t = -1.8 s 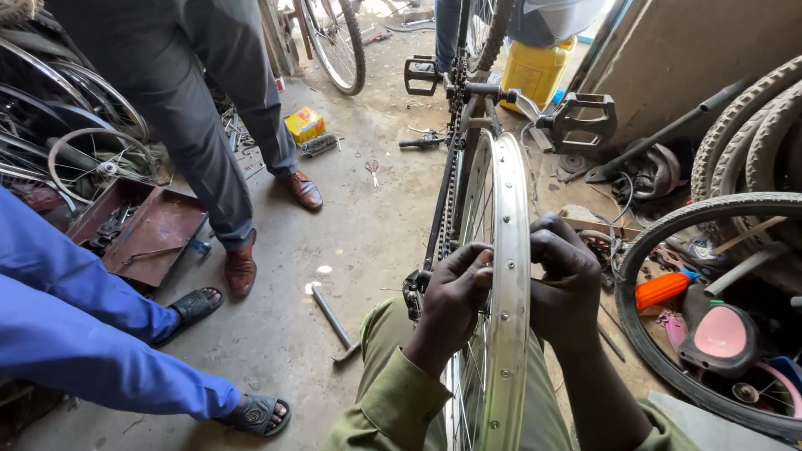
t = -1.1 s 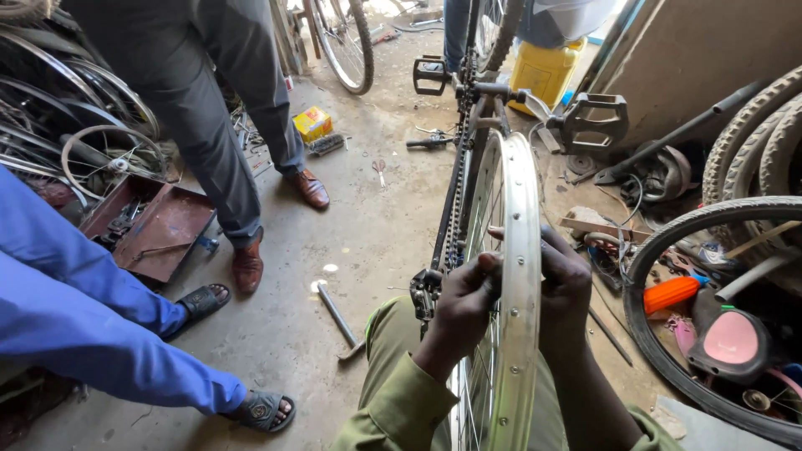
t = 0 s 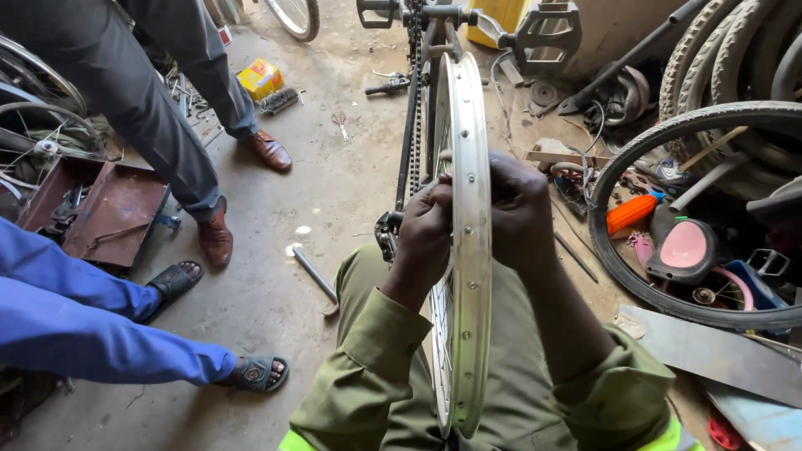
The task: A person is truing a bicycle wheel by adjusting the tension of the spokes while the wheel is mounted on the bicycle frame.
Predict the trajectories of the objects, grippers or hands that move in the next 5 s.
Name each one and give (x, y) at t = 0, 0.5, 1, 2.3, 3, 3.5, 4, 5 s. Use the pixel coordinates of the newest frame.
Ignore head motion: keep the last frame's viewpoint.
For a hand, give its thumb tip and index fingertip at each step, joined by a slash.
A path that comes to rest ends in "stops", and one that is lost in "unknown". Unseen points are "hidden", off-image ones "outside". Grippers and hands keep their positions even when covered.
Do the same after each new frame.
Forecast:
silver spoked bicycle wheel without tire: (464, 244) (474, 238) (477, 236) (470, 249) (469, 253) (474, 251) (462, 248) (482, 286)
small round metal spoke wrench: hidden hidden (520, 157) hidden hidden hidden (517, 224) (497, 297)
left hand: (446, 178)/(466, 200) (452, 183)/(480, 172) (474, 210)/(483, 163) (459, 195)/(473, 192) (461, 163)/(480, 185) (468, 181)/(478, 167) (426, 327)/(443, 352) (480, 360)/(461, 262)
right hand: (429, 191)/(448, 186) (470, 177)/(479, 159) (474, 179)/(492, 187) (478, 195)/(484, 185) (466, 202)/(492, 201) (478, 182)/(490, 184) (533, 213)/(525, 211) (498, 284)/(495, 289)

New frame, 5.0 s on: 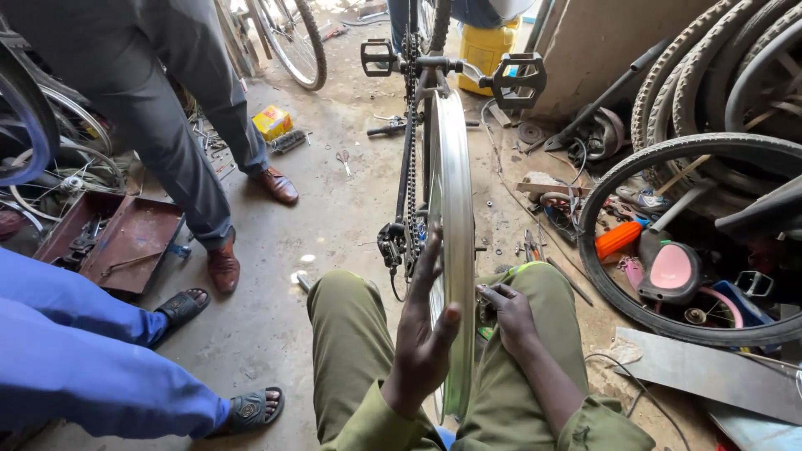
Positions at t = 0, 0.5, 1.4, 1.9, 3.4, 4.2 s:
silver spoked bicycle wheel without tire: (452, 253) (455, 252) (455, 244) (434, 250) (448, 252) (453, 233)
left hand: (452, 307)/(437, 239) (408, 347)/(429, 344) (404, 364)/(437, 361) (406, 335)/(420, 336) (435, 328)/(433, 327) (472, 310)/(453, 268)
right hand: (484, 289)/(481, 293) (487, 290)/(483, 296) (485, 287)/(479, 290) (481, 296)/(480, 279) (460, 328)/(447, 329) (466, 316)/(468, 328)

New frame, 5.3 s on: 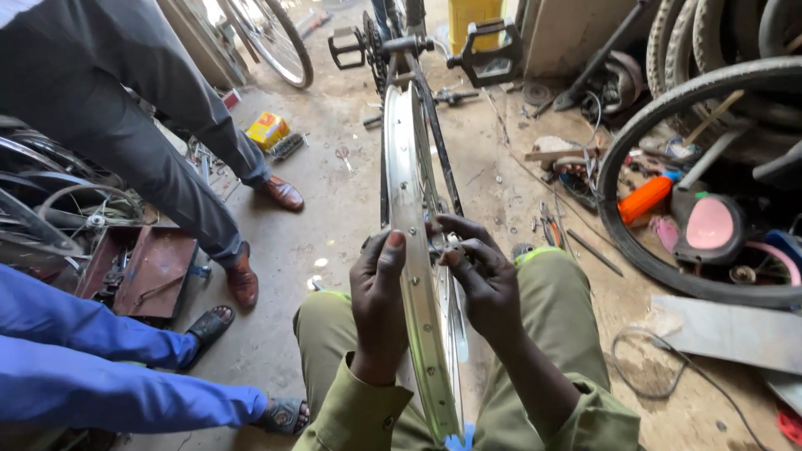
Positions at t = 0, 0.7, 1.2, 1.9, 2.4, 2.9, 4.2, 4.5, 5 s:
silver spoked bicycle wheel without tire: (420, 266) (416, 242) (417, 239) (406, 243) (400, 236) (401, 240) (411, 240) (405, 240) (415, 239)
small round metal spoke wrench: (447, 251) (441, 157) (434, 150) (413, 160) hidden hidden hidden hidden hidden
left hand: (397, 236)/(419, 230) (409, 180)/(404, 160) (414, 174)/(404, 154) (390, 174)/(395, 159) (381, 175)/(390, 153) (396, 174)/(395, 152) (394, 164)/(398, 157) (388, 160)/(394, 157) (402, 179)/(420, 185)
right hand: (447, 250)/(441, 266) (410, 171)/(435, 152) (412, 166)/(436, 132) (394, 173)/(407, 151) (386, 162)/(395, 149) (405, 159)/(397, 153) (410, 142)/(402, 148) (398, 181)/(400, 169) (398, 195)/(397, 178)

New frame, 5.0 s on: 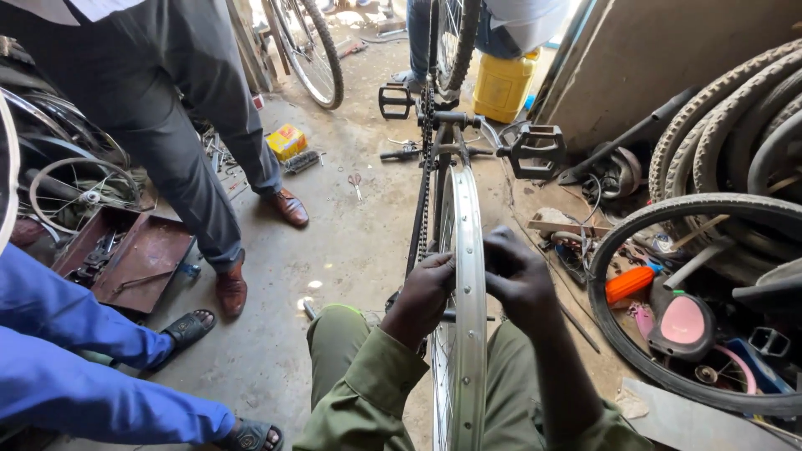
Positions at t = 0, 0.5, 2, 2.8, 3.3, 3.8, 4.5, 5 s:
silver spoked bicycle wheel without tire: (465, 313) (472, 314) (468, 311) (463, 311) (469, 308) (466, 295) (463, 317) (463, 320)
left hand: (455, 251)/(469, 259) (469, 269)/(475, 265) (441, 254)/(470, 263) (445, 245)/(470, 255) (453, 261)/(467, 245) (452, 235)/(470, 233) (454, 262)/(472, 254) (457, 271)/(467, 262)
right hand: (463, 274)/(466, 259) (457, 252)/(471, 246) (463, 244)/(479, 259) (449, 241)/(468, 248) (454, 247)/(476, 250) (464, 235)/(468, 239) (457, 262)/(458, 244) (461, 242)/(462, 217)

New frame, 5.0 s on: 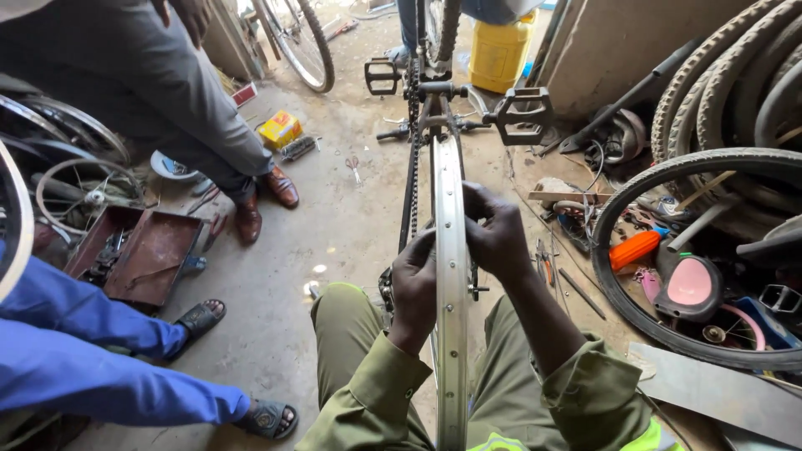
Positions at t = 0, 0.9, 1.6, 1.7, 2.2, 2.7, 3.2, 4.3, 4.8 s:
left hand: (442, 241)/(453, 232) (438, 211)/(448, 213) (447, 207)/(454, 203) (448, 205)/(454, 201) (451, 224)/(456, 212) (438, 218)/(443, 205) (435, 213)/(440, 210) (426, 210)/(456, 222) (431, 225)/(454, 230)
right hand: (446, 212)/(446, 186) (448, 239)/(456, 210) (449, 212)/(457, 188) (449, 210)/(454, 185) (453, 205)/(449, 176) (454, 196)/(446, 189) (451, 216)/(458, 216) (431, 207)/(458, 225) (431, 217)/(460, 229)

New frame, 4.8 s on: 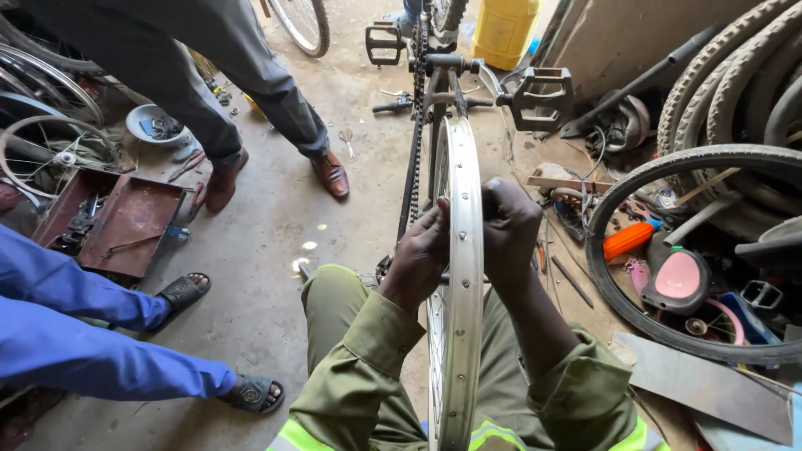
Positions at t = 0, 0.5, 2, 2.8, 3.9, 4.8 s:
left hand: (437, 208)/(462, 214) (452, 211)/(471, 214) (455, 201)/(459, 191) (443, 193)/(440, 184) (426, 185)/(444, 188) (436, 186)/(450, 204)
right hand: (442, 199)/(472, 214) (466, 221)/(467, 207) (473, 208)/(475, 212) (458, 197)/(463, 178) (448, 193)/(452, 180) (435, 205)/(441, 183)

